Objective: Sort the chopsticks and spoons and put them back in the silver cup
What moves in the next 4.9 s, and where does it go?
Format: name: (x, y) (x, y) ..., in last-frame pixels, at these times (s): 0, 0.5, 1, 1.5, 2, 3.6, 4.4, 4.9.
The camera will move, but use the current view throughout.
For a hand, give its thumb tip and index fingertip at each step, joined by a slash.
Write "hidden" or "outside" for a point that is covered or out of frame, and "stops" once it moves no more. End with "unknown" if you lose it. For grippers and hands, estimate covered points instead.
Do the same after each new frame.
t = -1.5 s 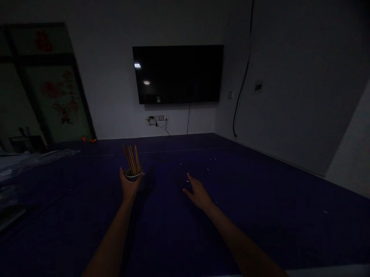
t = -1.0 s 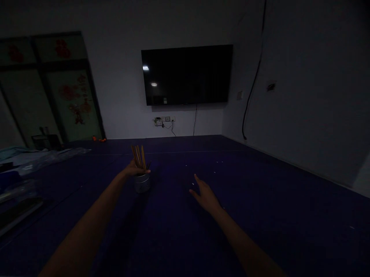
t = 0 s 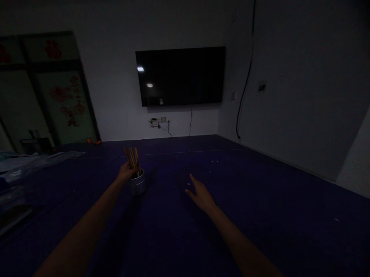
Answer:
left hand: (141, 169)/(137, 166) (143, 171)/(139, 169) (142, 173)/(140, 170) (142, 175)/(143, 169) (142, 175)/(143, 171) (141, 178)/(140, 176) (140, 173)/(141, 172) (138, 167)/(139, 167)

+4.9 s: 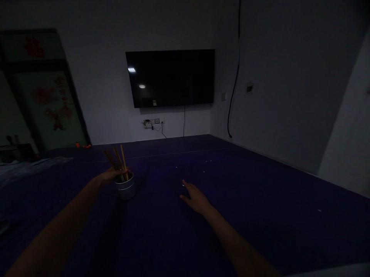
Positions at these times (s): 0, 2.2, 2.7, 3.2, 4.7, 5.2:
bundle of wooden chopsticks: (119, 162) hidden (104, 199) (101, 200) (103, 198) (104, 196)

